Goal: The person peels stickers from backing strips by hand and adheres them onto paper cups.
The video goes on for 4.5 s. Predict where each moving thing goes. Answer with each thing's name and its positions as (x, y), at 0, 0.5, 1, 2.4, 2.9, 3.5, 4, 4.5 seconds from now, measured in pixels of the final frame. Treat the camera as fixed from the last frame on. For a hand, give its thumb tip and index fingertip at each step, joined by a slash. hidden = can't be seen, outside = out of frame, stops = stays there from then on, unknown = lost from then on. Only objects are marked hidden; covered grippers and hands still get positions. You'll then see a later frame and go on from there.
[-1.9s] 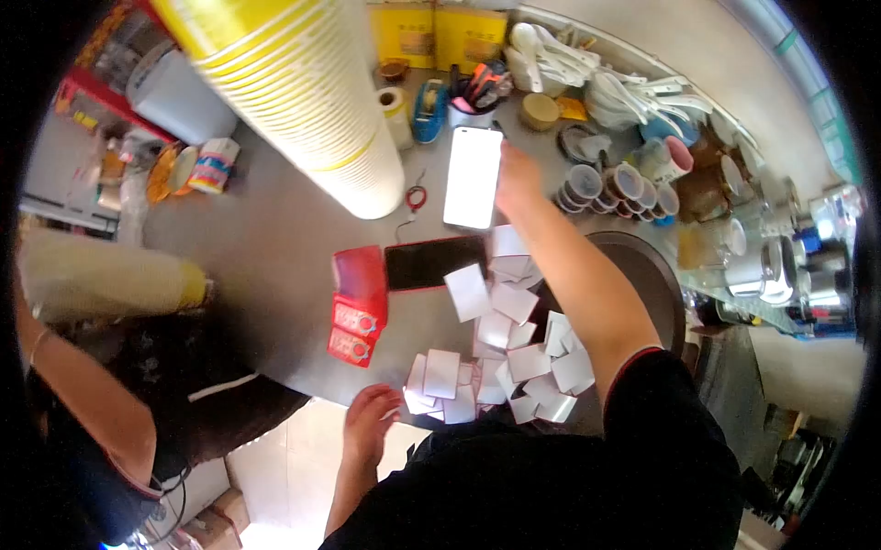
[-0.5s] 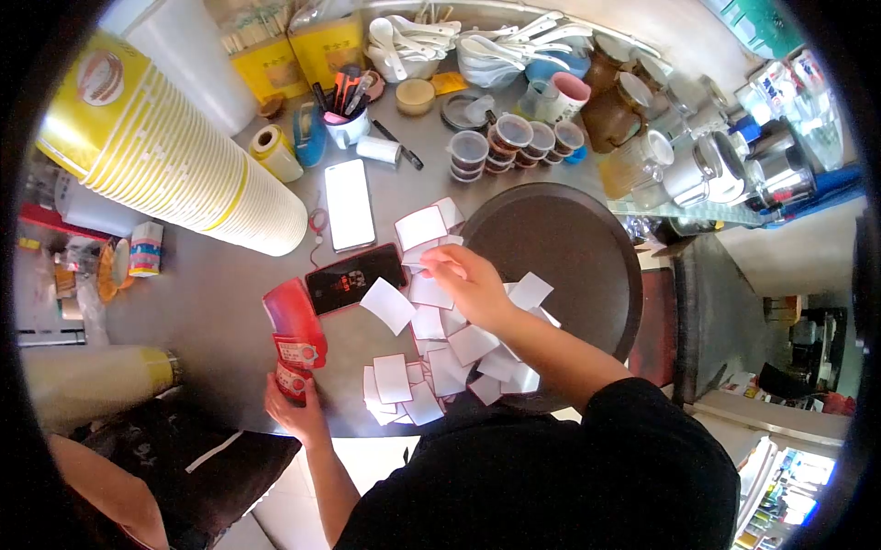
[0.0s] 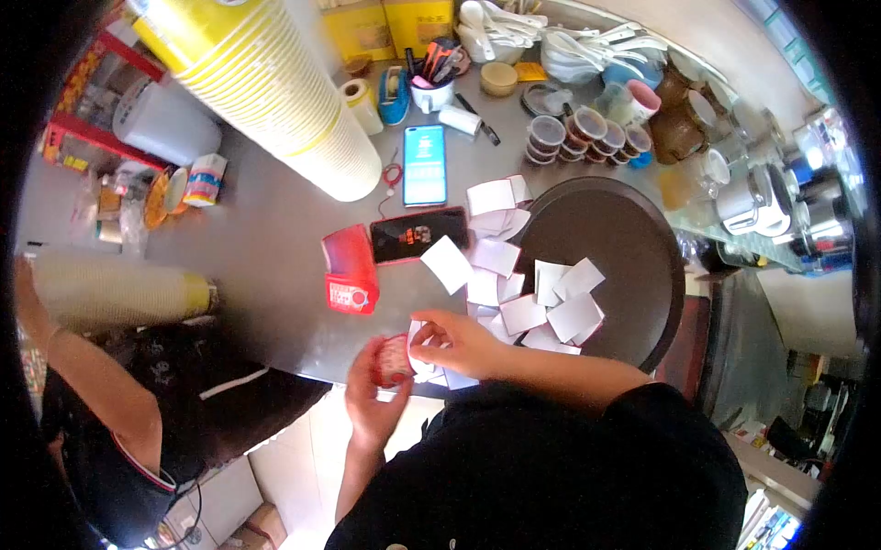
red sticker: (392, 360) (370, 451) (374, 384) (373, 276) (372, 274) (373, 258) (375, 260) (373, 253)
left hand: (403, 377)/(368, 340) (385, 428)/(380, 415) (385, 406)/(387, 398) (359, 360)/(364, 356) (361, 361)/(366, 355) (361, 356)/(367, 352) stops
right hand: (420, 351)/(410, 319) (408, 388)/(391, 353) (415, 365)/(405, 333) (452, 182)/(443, 167) (453, 186)/(444, 173) (452, 171)/(442, 158) (450, 190)/(442, 173) (453, 202)/(440, 185)

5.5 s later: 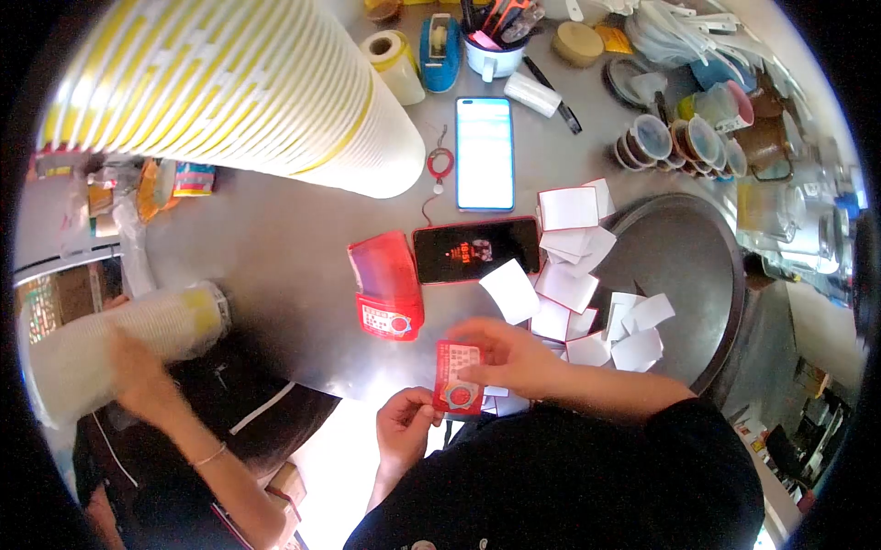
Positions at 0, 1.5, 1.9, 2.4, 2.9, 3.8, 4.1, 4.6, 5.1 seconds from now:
red sticker: (458, 377) hidden (371, 547) outside (404, 505) (356, 521) (353, 533) (289, 460) (243, 384)
stack of red stickers: (387, 286) (387, 286) (387, 286) (387, 286) (387, 286) (387, 286) (387, 286) (387, 286) (386, 320)
left hand: (428, 406)/(431, 401) (392, 546)/(394, 539) outside outside (391, 513)/(392, 511) (428, 487)/(429, 471) (411, 508)/(412, 496) (385, 478)/(386, 466) (399, 447)/(400, 435)
right hand: (463, 374)/(451, 340) outside outside outside (445, 519)/(437, 515) (393, 542)/(382, 547) outside (330, 526)/(315, 520) (429, 426)/(399, 399)

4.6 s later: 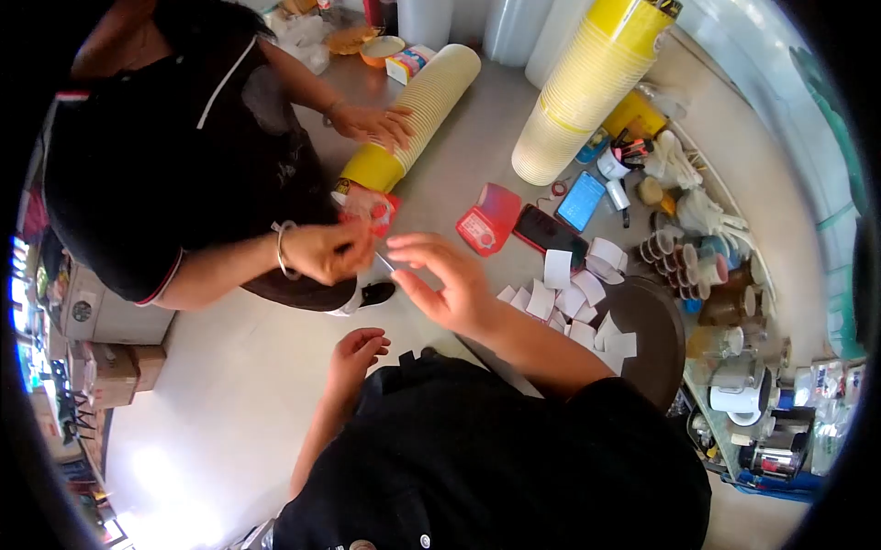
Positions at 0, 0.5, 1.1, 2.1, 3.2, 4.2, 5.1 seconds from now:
red sticker: (378, 226) (372, 169) (372, 169) (372, 169) hidden hidden hidden
red sticker: hidden (442, 283) (426, 288) (431, 269) (561, 210) (434, 229) (391, 154)
red sticker: hidden hidden (456, 281) (456, 281) (456, 281) (448, 288) (458, 249)
left hand: (379, 341)/(383, 335) (413, 322)/(415, 318) (426, 297)/(438, 297) (424, 309)/(427, 307) (482, 322)/(482, 319) (449, 307)/(429, 274) (447, 304)/(447, 300)
right hand: (403, 273)/(405, 252) (443, 326)/(443, 287) (444, 314)/(440, 293) (439, 256)/(439, 255) (578, 227)/(581, 220) (466, 252)/(469, 239) (471, 253)/(478, 220)

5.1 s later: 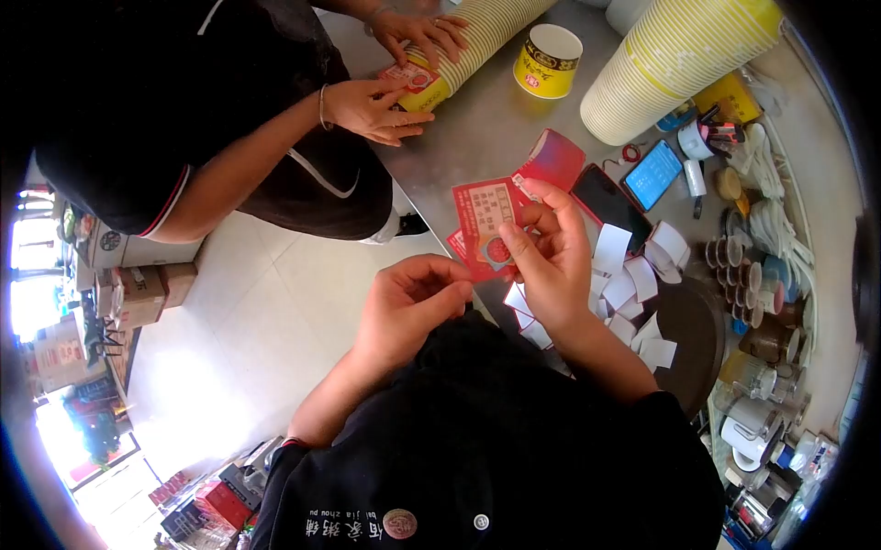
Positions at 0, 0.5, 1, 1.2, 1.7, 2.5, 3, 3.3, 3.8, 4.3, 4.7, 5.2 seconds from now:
red sticker: (489, 224) (484, 252) (440, 254) (543, 224) (539, 155) (479, 140) (475, 144) (479, 167) (441, 120) (402, 78) stops
red sticker: hidden hidden hidden hidden (475, 248) (454, 263) (465, 255) (469, 246) (490, 233) (485, 236) (467, 252) (414, 252)
white backing paper: hidden hidden hidden (502, 255) (511, 272) (523, 295) stops
left hand: (465, 288)/(467, 282) (457, 290)/(461, 283) (458, 289)/(458, 282) (461, 285)/(462, 279) (485, 263)/(467, 225) (472, 290)/(464, 254) (462, 283)/(451, 244) (455, 274)/(425, 227) (449, 276)/(457, 267) (438, 269)/(446, 270) (437, 276)/(443, 276) (446, 281)/(452, 275)
right hand: (507, 229)/(525, 184) (478, 264)/(481, 244) (484, 283)/(486, 269) (577, 211)/(581, 202) (577, 190)/(583, 179) (522, 186)/(530, 173) (510, 186)/(517, 172) (512, 203)/(539, 155) (494, 227)/(504, 187) (488, 233)/(501, 187) (481, 241)/(496, 195) (462, 288)/(463, 269)

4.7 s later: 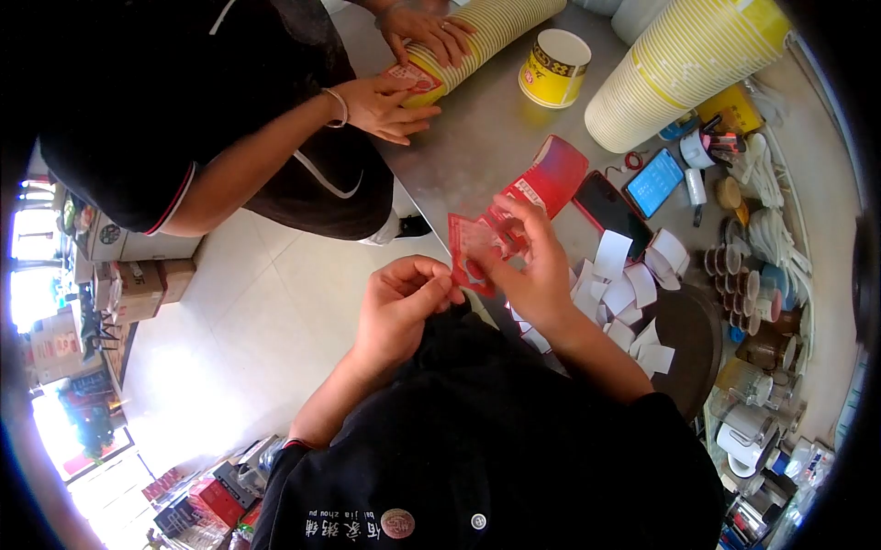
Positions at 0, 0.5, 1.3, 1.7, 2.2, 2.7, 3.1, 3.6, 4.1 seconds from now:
red sticker: (475, 254) (423, 253) (582, 214) (526, 162) (512, 156) (487, 144) (457, 119) (415, 89) (415, 89)
red sticker: hidden (485, 235) (485, 235) (488, 242) (465, 255) (453, 261) (458, 256) (482, 228) (388, 247)
white backing paper: hidden hidden (500, 257) (527, 297) (527, 297) (527, 297) hidden hidden hidden
left hand: (444, 277)/(449, 277) (452, 282)/(458, 277) (465, 291)/(463, 287) (497, 261)/(486, 229) (476, 273)/(464, 237) (465, 287)/(458, 259) (452, 290)/(439, 245) (442, 275)/(447, 272) (435, 276)/(441, 273)
right hand: (488, 244)/(503, 199) (469, 290)/(470, 271) (607, 209)/(607, 198) (558, 197)/(566, 184) (540, 194)/(550, 183) (519, 193)/(524, 176) (465, 240)/(484, 181) (487, 216)/(505, 162) (449, 280)/(447, 262)

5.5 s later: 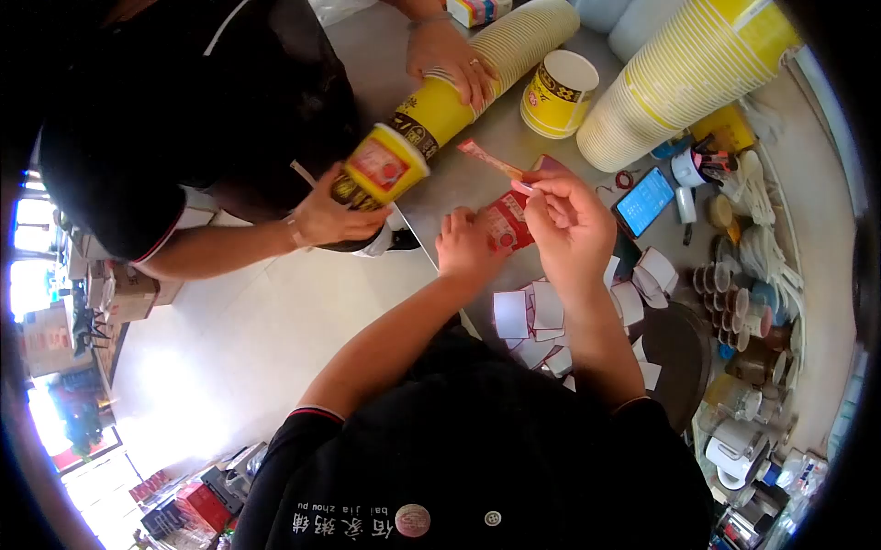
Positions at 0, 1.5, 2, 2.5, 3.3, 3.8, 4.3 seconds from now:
red sticker: (493, 162) (362, 202) (337, 191) hidden hidden hidden hidden
red sticker: (496, 230) (347, 304) (331, 295) (323, 296) (395, 257) (327, 282) (327, 274)
left hand: (503, 251)/(485, 213) (358, 336)/(362, 312) (344, 323)/(345, 297) (332, 343)/(309, 277) (332, 294)/(348, 288) (301, 315)/(307, 312) (374, 314)/(368, 310)
right hand: (530, 198)/(536, 187) (398, 238)/(395, 231) (381, 233)/(374, 225) (350, 246)/(357, 204) (387, 246)/(400, 212) (346, 290)/(344, 264) (391, 324)/(392, 312)

